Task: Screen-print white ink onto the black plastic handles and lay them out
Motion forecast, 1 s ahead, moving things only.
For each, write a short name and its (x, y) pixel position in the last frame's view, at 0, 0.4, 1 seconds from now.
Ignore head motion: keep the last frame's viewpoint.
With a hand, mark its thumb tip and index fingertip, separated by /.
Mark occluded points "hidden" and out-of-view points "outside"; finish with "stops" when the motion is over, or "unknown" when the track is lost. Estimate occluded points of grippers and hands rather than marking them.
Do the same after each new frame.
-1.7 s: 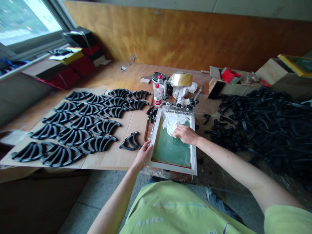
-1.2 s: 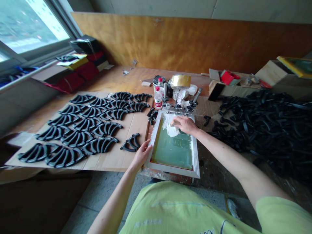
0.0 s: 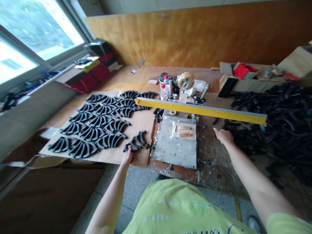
screen-printing frame with green mesh: (193, 109) (193, 109) (181, 136)
black plastic handle: (216, 128) (186, 130) hidden
left hand: (130, 147)/(134, 154) (133, 141)/(133, 148) (153, 129)/(157, 129)
right hand: (216, 128)/(218, 135) (192, 133)/(189, 129) (203, 117)/(198, 113)

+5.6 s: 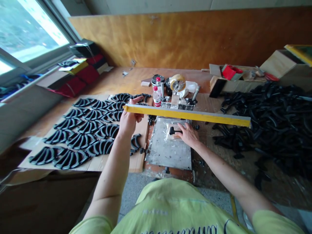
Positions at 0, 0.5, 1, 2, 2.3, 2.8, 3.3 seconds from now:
screen-printing frame with green mesh: (183, 114) (173, 142) (173, 142) (179, 124) (182, 117) (188, 108) (188, 108)
small wooden squeegee: (175, 101) (175, 101) (177, 117) (173, 111) (176, 102) stops
bunch of black plastic handles: (136, 141) (136, 141) (136, 141) (136, 141) (136, 141) (136, 141) (129, 146)
black plastic handle: (175, 131) hidden hidden hidden (174, 132) (146, 146) (117, 164)
left hand: (136, 102)/(143, 104) (150, 141)/(151, 136) (153, 144)/(152, 139) unknown
right hand: (176, 133)/(177, 124) (193, 118)/(192, 111) (178, 119)/(179, 118) (175, 115)/(172, 105) (198, 115)/(196, 115) (155, 146)/(154, 146) (133, 151)/(133, 144)

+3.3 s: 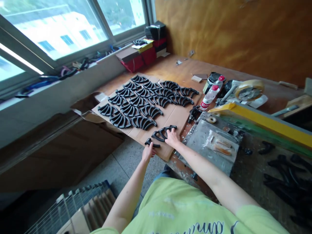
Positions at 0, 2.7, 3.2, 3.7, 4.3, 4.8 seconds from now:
screen-printing frame with green mesh: (263, 121) (263, 121) (263, 121) (228, 152) (211, 153) (213, 153)
small wooden squeegee: (256, 115) (256, 115) (256, 115) (256, 115) (246, 134) (240, 143)
bunch of black plastic handles: (166, 133) hidden (185, 110) stops
black plastic handle: hidden (284, 180) (239, 152) hidden hidden hidden
left hand: (153, 142)/(155, 148) (180, 130)/(176, 131) (206, 120)/(201, 121) (206, 130)/(203, 132) (191, 143)/(189, 139) (192, 144)/(190, 140)
right hand: (167, 139)/(168, 133) (279, 186)/(274, 178) (232, 153)/(229, 148) unknown

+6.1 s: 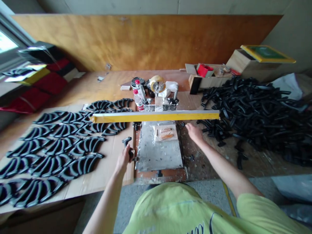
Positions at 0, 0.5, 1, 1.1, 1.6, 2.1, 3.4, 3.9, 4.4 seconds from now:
screen-printing frame with green mesh: (157, 116) (157, 116) (160, 140) (160, 144) (160, 143) (160, 144) (160, 116) (160, 116) (161, 133)
small wooden squeegee: (158, 103) (158, 103) (158, 103) (158, 103) (154, 129) (156, 137) (159, 104) stops
black plastic handle: (128, 145) (124, 153) stops
black plastic handle: (188, 125) (178, 129) hidden hidden hidden hidden (115, 162) (120, 158) (120, 158)
left hand: (135, 144)/(139, 150) (122, 133)/(129, 138) (125, 137)/(134, 136) (134, 145)/(137, 141) (141, 150)/(139, 145) (140, 150)/(139, 145) (115, 160)/(120, 168) (119, 129)/(122, 134) (122, 134)/(132, 133)

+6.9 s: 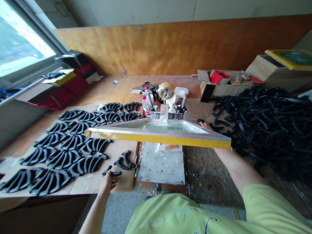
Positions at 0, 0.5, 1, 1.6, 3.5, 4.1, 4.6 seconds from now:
screen-printing frame with green mesh: (162, 131) (162, 131) (161, 151) (163, 155) (164, 133) (156, 130) (156, 130)
small wooden squeegee: (164, 111) (164, 111) (164, 111) (172, 130) (167, 112) stops
black plastic handle: (201, 122) (170, 142) hidden hidden (167, 142) (107, 181) (114, 173)
black plastic handle: hidden hidden hidden hidden hidden (221, 132) (209, 139)
right hand: (200, 127)/(197, 125) (175, 142)/(172, 140) unknown

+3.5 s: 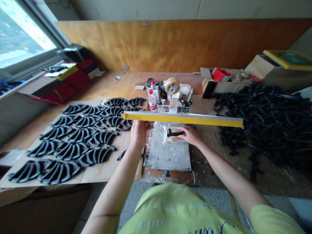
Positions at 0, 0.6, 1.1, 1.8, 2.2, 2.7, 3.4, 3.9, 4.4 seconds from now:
screen-printing frame with green mesh: (179, 119) (173, 116) (173, 116) (176, 132) (171, 145) (171, 145) (174, 139) (183, 115) (183, 115)
small wooden squeegee: (174, 105) (174, 105) (174, 105) (174, 105) (173, 115) (172, 132) (175, 107) (175, 107) hidden
black plastic handle: (175, 133) (117, 170) (123, 163) (118, 165) stops
black plastic handle: hidden (223, 125) (212, 131) hidden hidden hidden hidden (167, 136) (117, 175)
left hand: (143, 116)/(147, 115) (122, 167)/(125, 169) (122, 160)/(123, 166) (140, 125)/(147, 124) (152, 148)/(149, 141) (152, 148)/(151, 144) (141, 130)/(147, 130) (161, 142)/(165, 144) (115, 173)/(126, 173)
right hand: (182, 132)/(181, 129) (220, 128)/(220, 128) (212, 131)/(208, 130) (189, 129)/(186, 126) (175, 119)/(174, 114) (175, 132)/(174, 133) (190, 106)/(190, 101) (171, 141)/(169, 141) (209, 127)/(210, 130)

